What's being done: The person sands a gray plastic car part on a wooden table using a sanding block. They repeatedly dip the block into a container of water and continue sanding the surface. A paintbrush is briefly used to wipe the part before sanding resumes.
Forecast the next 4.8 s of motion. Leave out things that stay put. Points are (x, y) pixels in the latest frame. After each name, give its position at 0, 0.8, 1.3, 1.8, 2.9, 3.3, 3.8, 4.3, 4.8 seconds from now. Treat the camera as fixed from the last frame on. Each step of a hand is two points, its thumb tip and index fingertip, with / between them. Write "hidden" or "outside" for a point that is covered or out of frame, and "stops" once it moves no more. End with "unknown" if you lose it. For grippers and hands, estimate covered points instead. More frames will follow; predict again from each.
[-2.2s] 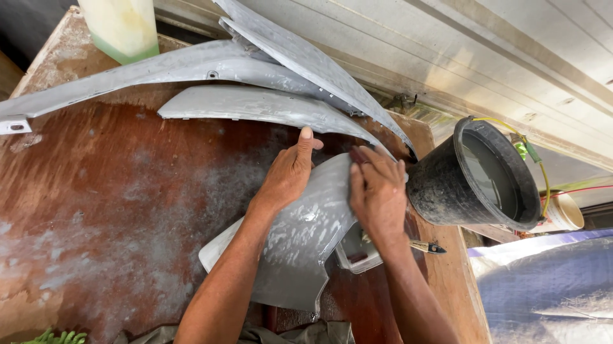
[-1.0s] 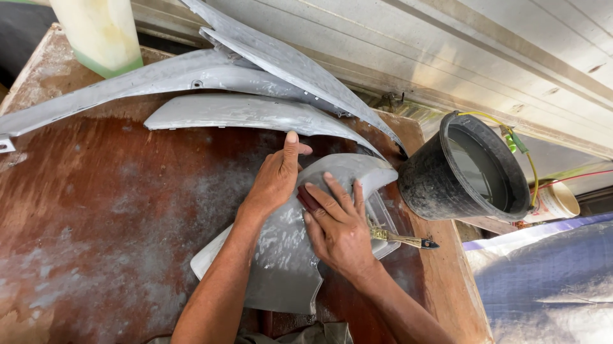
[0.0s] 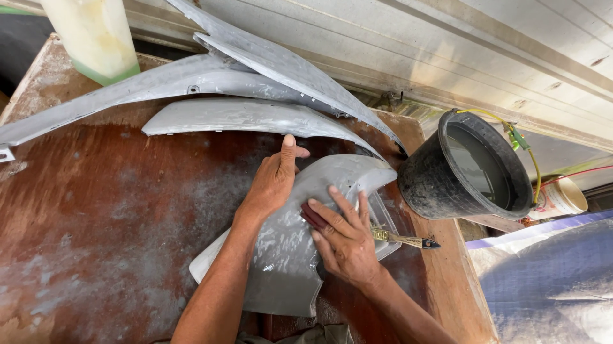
dark red sanding block: (313, 215) (360, 175) (365, 175) (368, 175) (370, 180) (360, 192) (401, 178) (365, 188) (355, 185)
wide gray plastic car panel: (292, 234) (298, 232) (299, 231) (301, 231) (308, 231) (311, 230) stops
left hand: (285, 139)/(307, 160) (285, 139)/(307, 154) (289, 141)/(311, 157) (290, 141)/(311, 157) (296, 145)/(315, 161) (296, 145)/(317, 165) (294, 144)/(316, 165) (305, 149)/(319, 168) (314, 157)/(315, 178)
right hand: (313, 232)/(308, 217) (359, 189)/(352, 175) (364, 184)/(356, 180) (370, 183)/(362, 177) (373, 189)/(361, 182) (358, 199)/(351, 189) (404, 184)/(389, 174) (364, 197)/(354, 197) (354, 195)/(346, 197)

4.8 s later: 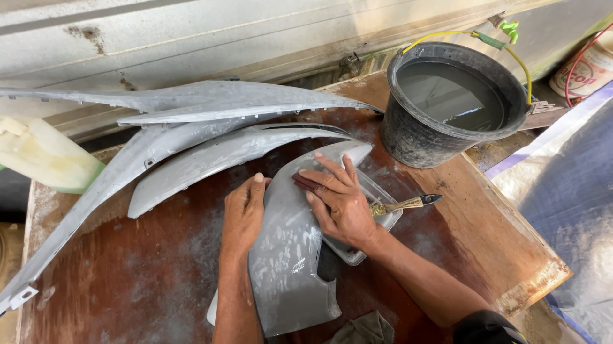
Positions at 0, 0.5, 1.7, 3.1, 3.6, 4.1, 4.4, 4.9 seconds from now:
dark red sanding block: (306, 182) (303, 176) (308, 159) (295, 174) (303, 169) (316, 161) (288, 171) (291, 190)
wide gray plastic car panel: (289, 239) (287, 241) (284, 245) (281, 249) stops
left hand: (254, 176)/(274, 189) (252, 176)/(272, 188) (246, 176)/(272, 189) (243, 177)/(269, 186) stops
right hand: (306, 193)/(304, 196) (305, 183)/(300, 188) (308, 168)/(309, 176) (295, 180)/(296, 188) (304, 176)/(303, 182) (315, 168)/(314, 173) (288, 182)/(288, 184) (290, 201)/(289, 200)

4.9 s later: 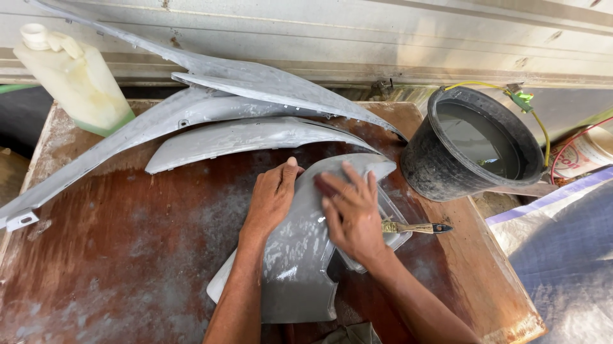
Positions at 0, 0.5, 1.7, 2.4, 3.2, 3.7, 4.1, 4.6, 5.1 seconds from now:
dark red sanding block: (325, 185) (305, 204) (337, 201) (333, 193) (323, 191) (329, 175) (305, 198) (323, 206) (341, 187)
right hand: (323, 196)/(318, 195) (305, 219)/(299, 207) (340, 215)/(328, 196) (332, 207)/(324, 198) (323, 203)/(319, 193) (330, 185)/(325, 180) (306, 211)/(306, 207) (324, 220)/(318, 211) (342, 200)/(338, 198)

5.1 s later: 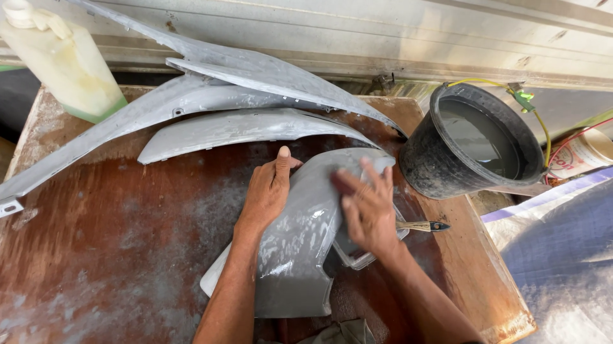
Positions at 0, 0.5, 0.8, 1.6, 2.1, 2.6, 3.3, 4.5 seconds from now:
dark red sanding block: (342, 183) (359, 163) (370, 159) (373, 158) (364, 164) (383, 158) (345, 175) (373, 159)
wide gray plastic car panel: (297, 233) (315, 226) (323, 223) (322, 220) (325, 221) (322, 223) (308, 235) (306, 235)
left hand: (282, 148)/(302, 166) (319, 174)/(318, 153) (344, 188)/(340, 167) (346, 198)/(342, 176) (334, 192)/(324, 170) (335, 198)/(318, 161) (307, 173)/(305, 166) (306, 173)/(306, 166)
right hand: (344, 197)/(338, 194) (360, 172)/(350, 159) (374, 165)/(363, 158) (371, 174)/(367, 157) (360, 178)/(355, 167) (380, 169)/(375, 159) (344, 185)/(341, 191) (373, 165)/(366, 171)

